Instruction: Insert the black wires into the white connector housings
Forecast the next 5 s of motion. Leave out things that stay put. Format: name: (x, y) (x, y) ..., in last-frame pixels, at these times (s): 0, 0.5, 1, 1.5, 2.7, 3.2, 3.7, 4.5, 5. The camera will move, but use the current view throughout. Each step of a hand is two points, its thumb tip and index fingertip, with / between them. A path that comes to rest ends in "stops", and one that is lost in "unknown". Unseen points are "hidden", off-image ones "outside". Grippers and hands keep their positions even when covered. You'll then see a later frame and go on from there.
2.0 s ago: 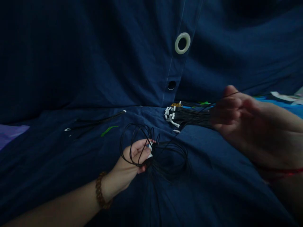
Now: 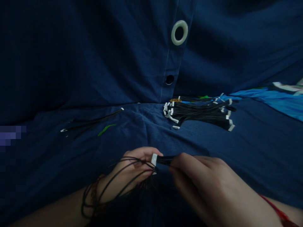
looped black wire harness with white connectors: (153, 166) (157, 168) (148, 149) (149, 155) (153, 159) (156, 163) (149, 155) (153, 158) (151, 160)
right hand: (181, 174)/(178, 184) (173, 176)/(170, 184) (202, 181)/(197, 176) (158, 200)/(154, 196) (157, 185)/(153, 186) (158, 188)/(161, 195) (159, 199)/(157, 187) (155, 192)/(154, 201) (158, 194)/(159, 211)

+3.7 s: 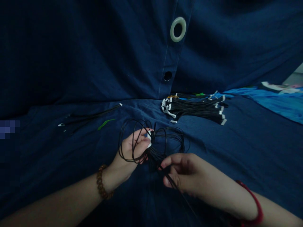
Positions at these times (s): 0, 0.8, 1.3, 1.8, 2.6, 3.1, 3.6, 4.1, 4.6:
looped black wire harness with white connectors: (151, 144) (154, 147) (152, 148) (148, 143) (149, 144) (151, 145) (154, 145) (157, 158) (156, 158)
left hand: (152, 138)/(152, 131) (156, 144)/(156, 135) (154, 147)/(155, 136) (150, 139)/(150, 130) (151, 143)/(152, 132) (152, 144)/(153, 133) (154, 145)/(155, 134) (159, 159)/(159, 147) (160, 158)/(159, 147)
right hand: (161, 180)/(158, 172) (156, 176)/(155, 184) (159, 177)/(161, 191) (177, 200)/(160, 205) (170, 183)/(168, 195) (179, 172)/(173, 175) (289, 130)/(212, 118) (193, 176)/(188, 179) (192, 173)/(188, 178)

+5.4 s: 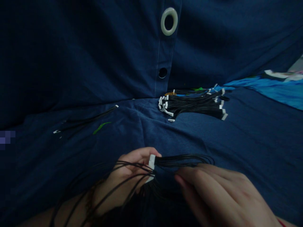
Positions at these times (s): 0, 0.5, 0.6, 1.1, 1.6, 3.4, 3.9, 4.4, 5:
looped black wire harness with white connectors: (151, 170) (154, 171) (155, 172) (153, 167) (163, 164) (159, 164) (159, 163) (153, 153) (154, 156)
left hand: (157, 171)/(160, 157) (162, 167)/(163, 159) (162, 167)/(163, 159) (157, 165)/(159, 154) unknown
right hand: (186, 182)/(183, 190) (183, 179)/(182, 192) (184, 181)/(178, 186) (185, 176)/(176, 173) (179, 160)/(171, 161) (167, 178)/(166, 188) (163, 170)/(166, 185) (180, 176)/(168, 170) unknown

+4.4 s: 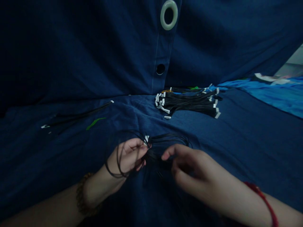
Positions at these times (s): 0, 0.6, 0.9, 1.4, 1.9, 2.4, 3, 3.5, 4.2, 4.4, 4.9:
looped black wire harness with white connectors: (149, 149) (149, 152) (148, 152) (148, 152) (149, 152) (152, 161) (153, 162) (154, 161) (155, 163) (152, 155) (144, 146)

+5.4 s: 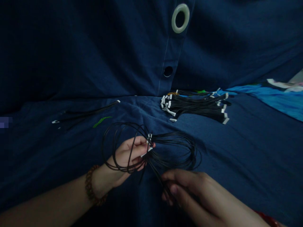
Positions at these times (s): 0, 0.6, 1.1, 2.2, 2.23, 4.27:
looped black wire harness with white connectors: (150, 148) (151, 153) (152, 153) (158, 159) (158, 160) (158, 163)
left hand: (154, 146)/(153, 146) (158, 154)/(153, 148) (158, 155)/(156, 150) (161, 157)/(159, 159) (161, 157)/(160, 160) (163, 167)/(162, 164)
right hand: (177, 187)/(162, 191) (175, 185)/(164, 186) (171, 180)/(162, 188) (168, 178)/(164, 184) (168, 177)/(164, 183) (196, 183)/(186, 187)

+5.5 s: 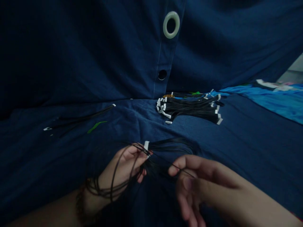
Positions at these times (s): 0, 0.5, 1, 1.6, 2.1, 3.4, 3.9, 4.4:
looped black wire harness with white connectors: (147, 154) (144, 151) (147, 155) (146, 156) (148, 160) (153, 171) (155, 173) (151, 163)
left hand: (152, 156)/(151, 155) (148, 150)/(147, 149) (152, 154)/(148, 152) (150, 153)/(149, 155) (153, 160)/(150, 157) (157, 168)/(152, 173) (157, 173)/(153, 179) (155, 162)/(152, 163)
right hand: (179, 178)/(169, 177) (196, 166)/(192, 155) (171, 186)/(163, 191) (215, 147)/(209, 146) (184, 176)/(181, 178) (191, 189)/(189, 208) (185, 187)/(187, 205) (183, 177)/(177, 176)

